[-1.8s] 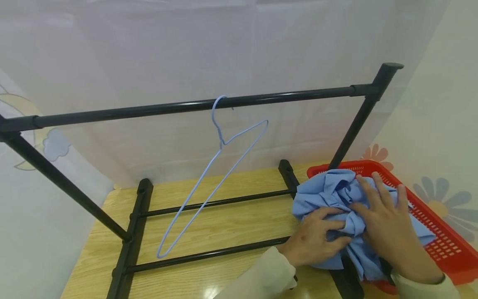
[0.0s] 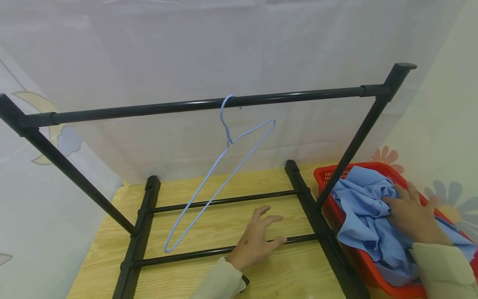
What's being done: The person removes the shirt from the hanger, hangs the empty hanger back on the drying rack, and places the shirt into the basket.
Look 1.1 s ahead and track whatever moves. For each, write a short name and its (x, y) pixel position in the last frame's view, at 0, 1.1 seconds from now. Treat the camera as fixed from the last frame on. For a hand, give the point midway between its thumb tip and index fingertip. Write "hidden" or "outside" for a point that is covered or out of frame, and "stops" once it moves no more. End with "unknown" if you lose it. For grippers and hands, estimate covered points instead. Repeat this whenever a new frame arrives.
light blue shirt: (382, 223) (394, 216)
left hand: (291, 230) (259, 232)
right hand: (394, 208) (359, 226)

